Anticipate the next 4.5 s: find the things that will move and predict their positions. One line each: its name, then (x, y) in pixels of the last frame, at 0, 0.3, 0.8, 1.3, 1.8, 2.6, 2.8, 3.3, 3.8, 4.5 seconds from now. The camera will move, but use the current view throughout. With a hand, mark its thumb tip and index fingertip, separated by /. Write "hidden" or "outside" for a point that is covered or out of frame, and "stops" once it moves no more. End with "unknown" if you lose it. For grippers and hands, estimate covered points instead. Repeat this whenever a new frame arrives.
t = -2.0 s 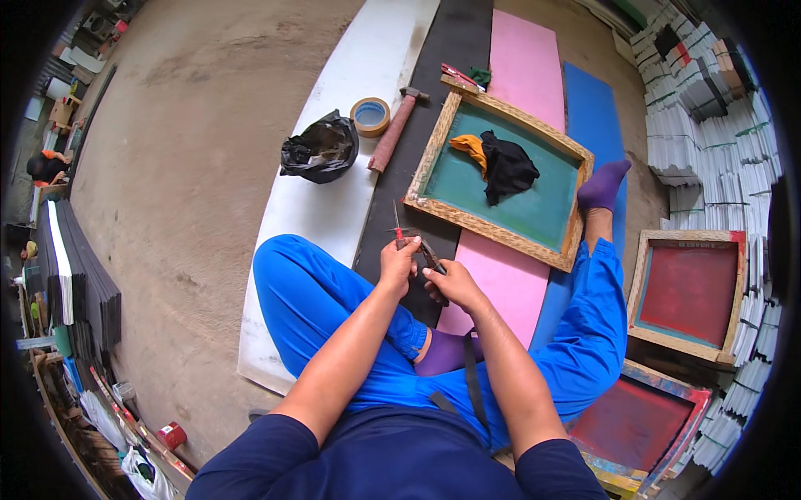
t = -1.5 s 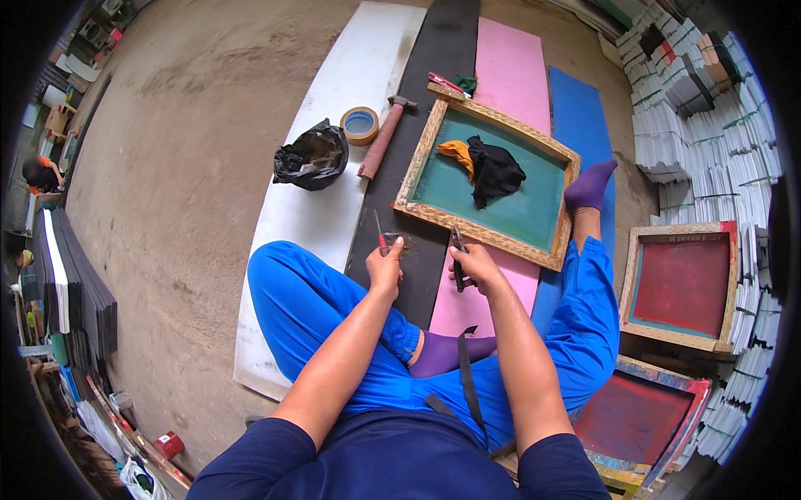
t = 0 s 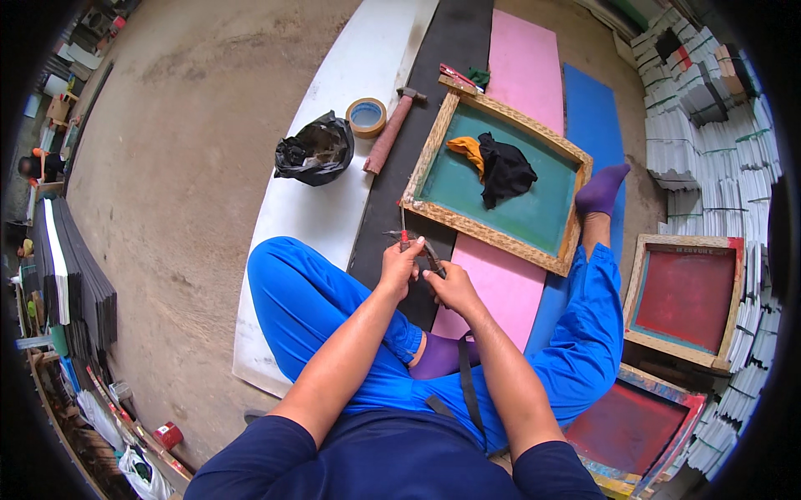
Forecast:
red-handled screwdriver: (404, 234) (391, 232) (384, 237) (414, 235) (412, 236) (391, 234) (379, 235) (395, 235) stops
dark metal pliers: (434, 261) (434, 271) (476, 249) (475, 246) (467, 241) (420, 266) (435, 264) (473, 248) (487, 244) (468, 241)
left hand: (421, 237)/(420, 245) (410, 235)/(407, 243) (406, 240)/(403, 251) (430, 243)/(424, 257) (429, 242)/(424, 255) (408, 237)/(408, 243) (399, 234)/(399, 244) (412, 236)/(411, 247) stops
right hand: (428, 272)/(431, 277) (427, 275)/(427, 277) (465, 246)/(468, 254) (465, 244)/(469, 252) (464, 245)/(469, 252) (415, 267)/(411, 275) (429, 260)/(425, 267) (469, 238)/(468, 249) (478, 233)/(478, 252) (463, 245)/(470, 251)

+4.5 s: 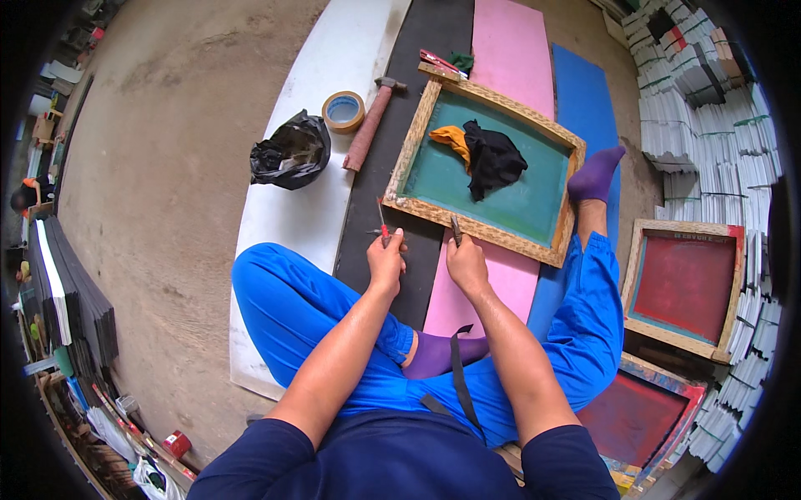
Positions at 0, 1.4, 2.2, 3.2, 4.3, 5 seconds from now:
red-handled screwdriver: (384, 229) (368, 232) (377, 231) (381, 228) (368, 231) (373, 229)
dark metal pliers: (457, 234) (449, 243) (446, 231) (416, 255) (449, 238) (450, 229)
left hand: (399, 228)/(402, 239) (387, 231)/(387, 239) (393, 232)/(396, 242) (400, 232)/(402, 233) (388, 229)/(385, 244) (391, 226)/(391, 241)
right hand: (452, 239)/(460, 244) (440, 244)/(447, 255) (441, 238)/(446, 244) (406, 262)/(405, 267) (439, 243)/(447, 250) (448, 237)/(459, 240)

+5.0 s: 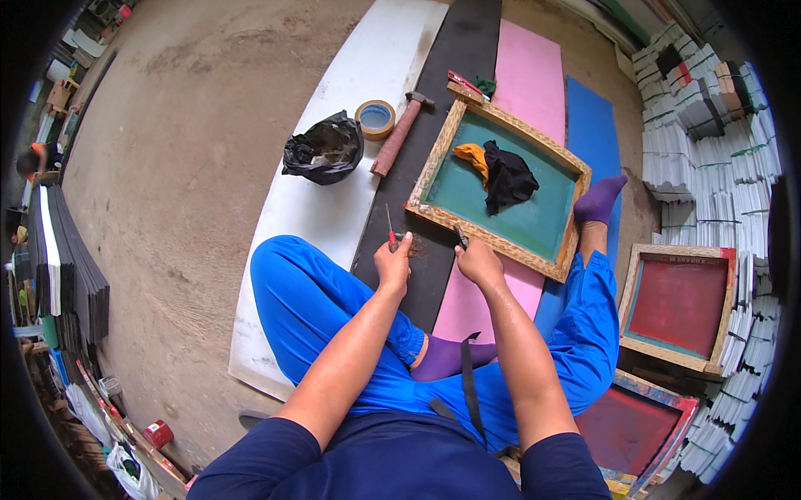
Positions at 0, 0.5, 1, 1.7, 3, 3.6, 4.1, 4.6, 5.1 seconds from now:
red-handled screwdriver: (392, 234) (393, 235) (389, 234) (374, 234) (384, 232) (390, 233) (394, 235) stops
dark metal pliers: (463, 240) (462, 248) (422, 258) (438, 257) (456, 239) (419, 263) (462, 252) (468, 245) (462, 243)
left hand: (409, 232)/(407, 247) (412, 234)/(411, 246) (404, 236)/(409, 237) (395, 234)/(391, 245) (401, 231)/(401, 242) (407, 239)/(407, 243) (411, 237)/(405, 252) (415, 240)/(410, 254) (414, 235)/(412, 248)
right hand: (461, 248)/(470, 252) (457, 252)/(463, 257) (416, 268)/(416, 274) (429, 257)/(428, 262) (448, 244)/(452, 252) (414, 280)/(414, 277) (453, 254)/(456, 261) (460, 246)/(463, 255) (456, 248)/(461, 252)

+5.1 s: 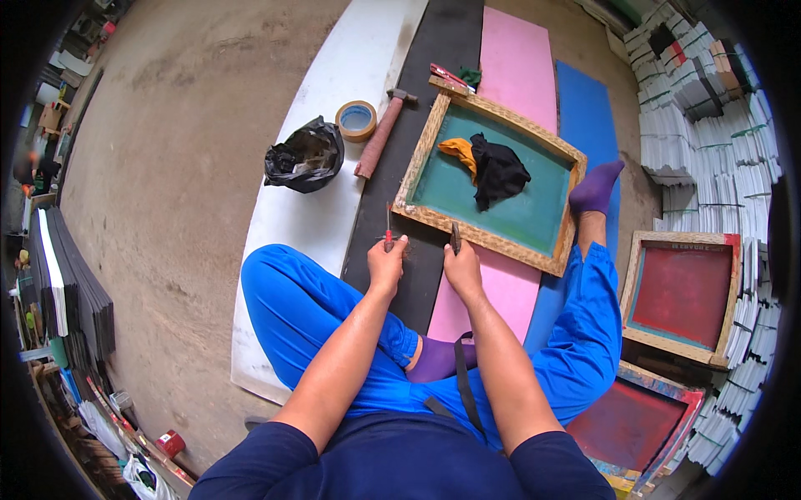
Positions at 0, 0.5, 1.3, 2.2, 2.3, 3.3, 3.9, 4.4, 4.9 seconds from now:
dark metal pliers: (456, 240) (417, 263) (465, 247) (459, 237) (460, 237) (446, 249) (446, 237) (447, 241) (407, 274)
right hand: (449, 246)/(455, 249) (409, 276)/(413, 280) (456, 239)/(458, 247) (451, 243)/(456, 253) (450, 243)/(454, 252) (436, 251)/(438, 252) (438, 244)/(444, 247) (436, 245)/(440, 251) (401, 279)/(398, 279)

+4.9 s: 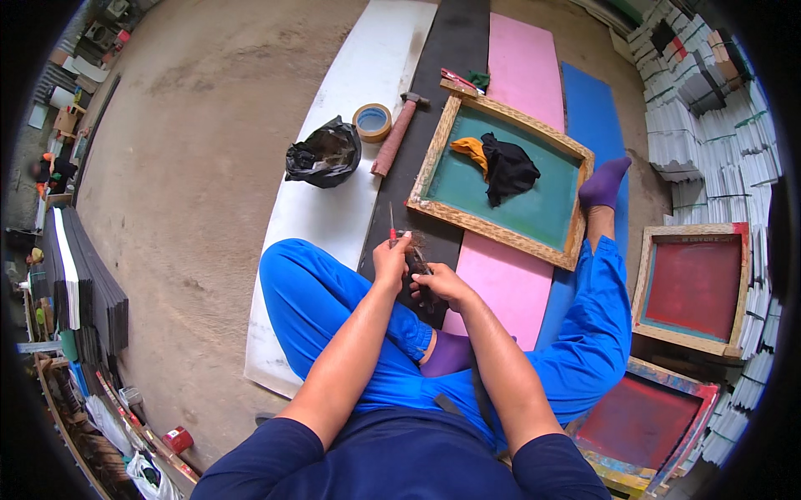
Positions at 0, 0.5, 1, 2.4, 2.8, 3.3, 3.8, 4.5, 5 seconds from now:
dark metal pliers: (421, 270) (431, 275) (452, 244) (432, 259) (446, 250) (463, 243) (459, 238) (426, 256) (441, 257)
right hand: (414, 275)/(412, 275) (424, 266)/(420, 265) (444, 241)/(446, 245) (422, 270)/(420, 268) (442, 248)/(440, 254) (460, 234)/(452, 242) (450, 241)/(456, 256) (423, 266)/(433, 268) (432, 262)/(437, 270)

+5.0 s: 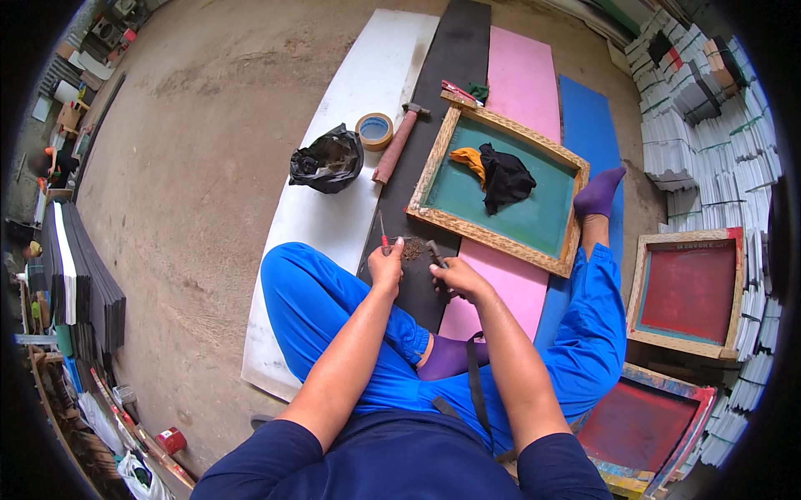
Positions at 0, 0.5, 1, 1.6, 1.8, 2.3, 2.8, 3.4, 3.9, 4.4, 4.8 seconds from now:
red-handled screwdriver: (384, 239) (396, 239) (400, 238) (402, 239) (393, 238) (392, 239) (398, 238) (395, 236) (394, 239) (380, 242) (390, 238)
dark metal pliers: (439, 264) (459, 245) (454, 242) (431, 263) (428, 267) (460, 248) (460, 242) (459, 236) (424, 264) (416, 284) (439, 268)
left hand: (402, 239)/(401, 251) (409, 238)/(410, 251) (414, 238)/(416, 248) (417, 242)/(418, 248) (411, 241)/(412, 247) (410, 240)/(408, 252) (414, 238)/(414, 251) (409, 238)/(410, 251) (410, 244)/(412, 250) (399, 242)/(400, 249) (406, 240)/(408, 250)
right hand: (431, 268)/(435, 276) (451, 247)/(463, 261) (450, 247)/(459, 255) (427, 276)/(432, 277) (423, 277)/(424, 280) (450, 245)/(455, 254) (449, 242)/(456, 255) (452, 243)/(460, 248) (416, 277)/(421, 277) (411, 273)/(406, 277) (434, 263)/(431, 267)

